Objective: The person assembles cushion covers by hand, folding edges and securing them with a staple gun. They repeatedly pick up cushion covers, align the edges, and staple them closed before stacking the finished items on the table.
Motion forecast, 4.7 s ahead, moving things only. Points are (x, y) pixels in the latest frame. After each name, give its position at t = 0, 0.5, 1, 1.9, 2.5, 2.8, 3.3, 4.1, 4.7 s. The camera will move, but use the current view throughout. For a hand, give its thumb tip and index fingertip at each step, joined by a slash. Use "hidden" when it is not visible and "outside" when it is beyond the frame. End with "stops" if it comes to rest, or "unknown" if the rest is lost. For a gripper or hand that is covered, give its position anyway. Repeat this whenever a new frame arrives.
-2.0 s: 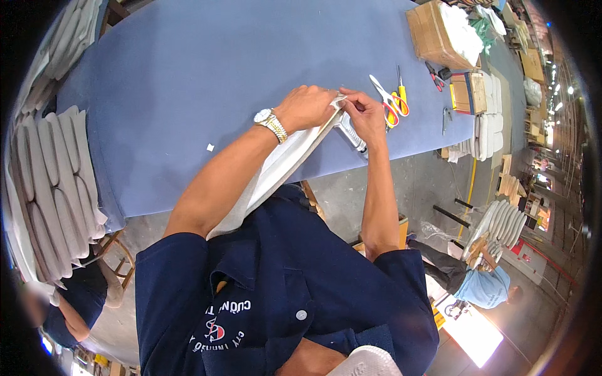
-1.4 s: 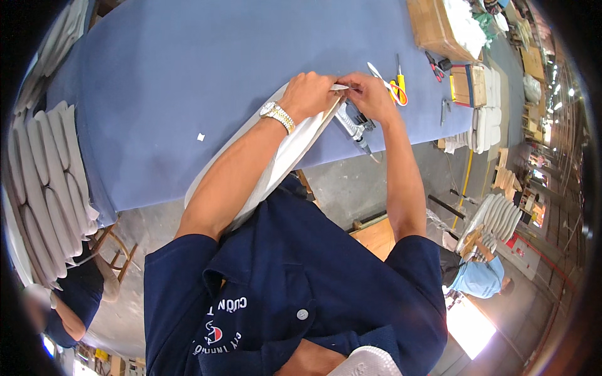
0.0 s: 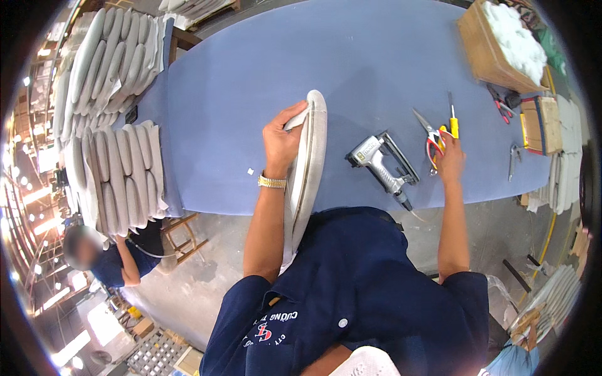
red and white scissors: (432, 137) (369, 157) (322, 162) (316, 156) (314, 153) (315, 152) (320, 157) (319, 155) (423, 148)
left hand: (304, 116)/(304, 102) (298, 121)/(298, 107) (291, 120)/(292, 105) (294, 123)/(296, 104) (296, 126)/(299, 104) (301, 117)/(302, 100) (306, 111)/(304, 102) (310, 109)/(310, 101) (319, 116)/(320, 106)
right hand: (439, 153)/(445, 134) (352, 175)/(351, 159) (321, 153)/(305, 172) (320, 144)/(303, 163) (316, 143)/(301, 161) (318, 146)/(303, 162) (329, 147)/(307, 166) (333, 147)/(310, 164) (427, 150)/(437, 144)

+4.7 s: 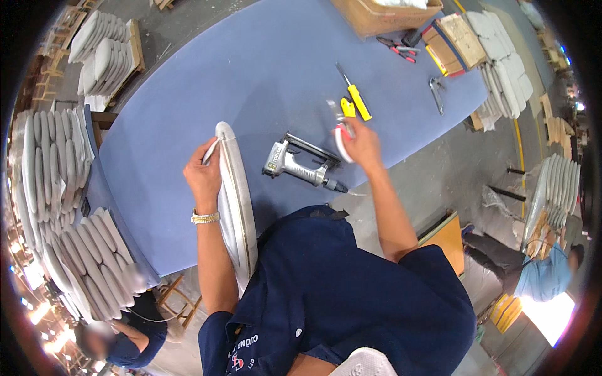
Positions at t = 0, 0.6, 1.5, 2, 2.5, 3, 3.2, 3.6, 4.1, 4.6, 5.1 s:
light grey upholstered cushion: (236, 202) (247, 207) (258, 200) (261, 202) (265, 205) (260, 196) (253, 184) (194, 195) (209, 178) (197, 188) (204, 180)
red and white scissors: (340, 130) (383, 109) stops
left hand: (217, 147)/(215, 138) (226, 144)/(227, 144) (250, 135)/(243, 131) (254, 131)/(248, 127) (257, 127)/(251, 124) (236, 214)/(235, 214) (240, 186)/(237, 184) (151, 195)/(139, 156) (201, 193)/(192, 177) (175, 186)/(174, 172) (185, 171)/(173, 159)
right hand: (336, 130)/(346, 120) (245, 153)/(231, 133) (251, 127)/(253, 119) (254, 122)/(253, 113) (258, 116)/(250, 110) (272, 127)/(252, 137) (275, 150)/(265, 150) (207, 192)/(200, 135) (217, 154)/(210, 150) (207, 200)/(196, 173) (165, 160)/(162, 135)

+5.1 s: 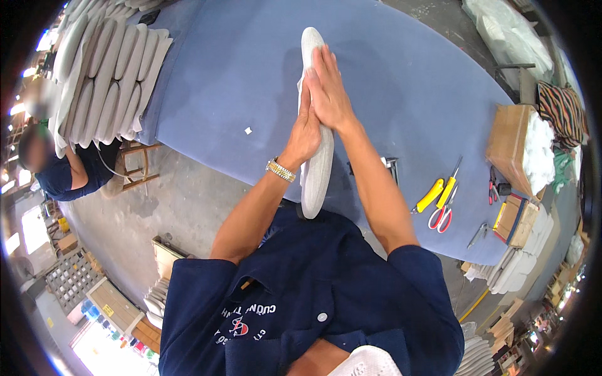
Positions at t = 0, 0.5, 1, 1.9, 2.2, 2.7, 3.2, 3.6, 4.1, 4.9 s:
light grey upholstered cushion: (317, 124) (322, 123) (324, 117) (279, 115) (289, 109) (286, 151) (242, 147) (156, 140) hidden (56, 108)
left hand: (316, 101)/(308, 75) (322, 96)/(311, 77) (319, 134)/(319, 114) (268, 180)/(244, 163) (264, 165)/(238, 155) (223, 160)/(233, 155) (173, 177)/(187, 158) (111, 189)/(120, 163) (171, 202)/(179, 186) (166, 213)/(175, 199)
right hand: (308, 71)/(319, 46) (337, 78)/(341, 63) (346, 135)/(328, 122) (351, 129)/(352, 114) (363, 85)/(372, 83) (347, 141)/(350, 127) (326, 184)/(332, 159) (262, 164)/(258, 135) unknown

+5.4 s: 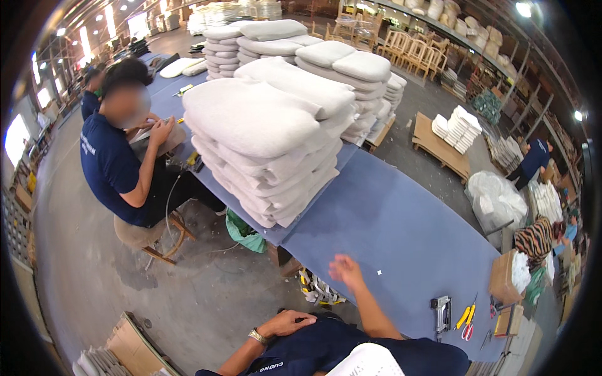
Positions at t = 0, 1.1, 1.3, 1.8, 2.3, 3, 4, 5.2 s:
light grey upholstered cushion: (362, 66) (362, 66) (362, 66) (357, 66) (373, 57) (440, 235) (447, 250) (458, 242)
light grey upholstered cushion: (297, 84) (297, 84) (297, 84) (297, 84) (297, 84) (297, 84) (297, 84) (359, 85)
left hand: (313, 324)/(314, 318) (341, 283)/(333, 290) (338, 245)/(338, 232) (348, 250)/(348, 235) (348, 245)/(348, 230) (339, 245)/(342, 232) (336, 132)/(332, 125) (323, 115)/(327, 110)
right hand: (335, 264)/(334, 258) (369, 247)/(369, 245) (387, 210)/(389, 208) (360, 86)/(362, 69) (388, 65)/(392, 56) (462, 213)/(471, 212) (488, 241)/(490, 237) (482, 242)/(481, 235)

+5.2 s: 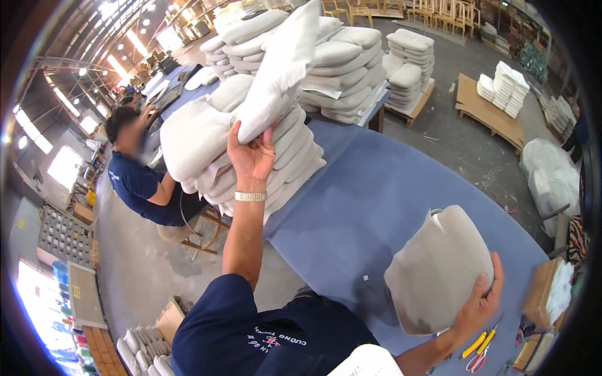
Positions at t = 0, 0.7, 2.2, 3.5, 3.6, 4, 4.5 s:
light grey upholstered cushion: (439, 271) (456, 286) (450, 286) stops
light grey upholstered cushion: (279, 70) (373, 188) (335, 237) (342, 242) (342, 242) (347, 242) (348, 242)
left hand: (235, 122)/(252, 111) (306, 229)/(327, 226) (300, 283)/(295, 272) (302, 288)/(297, 274) (303, 290)/(298, 275) (301, 295)/(299, 280) (301, 294)/(299, 279)
right hand: (486, 274)/(493, 258) (500, 279)/(513, 268) (302, 266)/(293, 263) (307, 271)/(299, 268) (307, 272)/(300, 269) stops

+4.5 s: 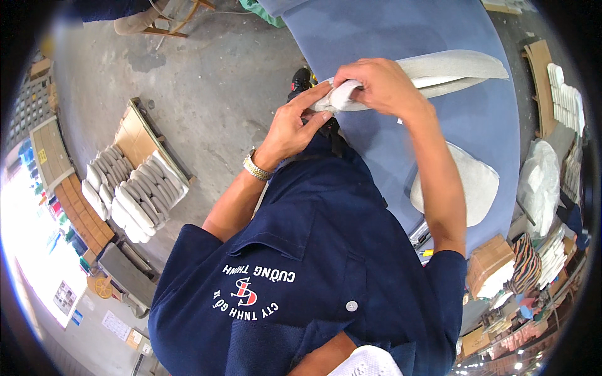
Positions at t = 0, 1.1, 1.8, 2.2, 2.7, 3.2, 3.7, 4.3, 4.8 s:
light grey upholstered cushion: (420, 76) (425, 60) (423, 60) (425, 62) (431, 64) (412, 78) (373, 22) (397, 63) (411, 55)
yellow-handled screwdriver: hidden hidden hidden hidden hidden (448, 257) (448, 257) (438, 261) (539, 177)
left hand: (329, 115)/(330, 89) outside outside outside outside outside outside outside outside
right hand: (347, 91)/(338, 83) outside outside outside outside outside (468, 229)/(469, 226) (433, 260)/(429, 264) (552, 194)/(553, 176)

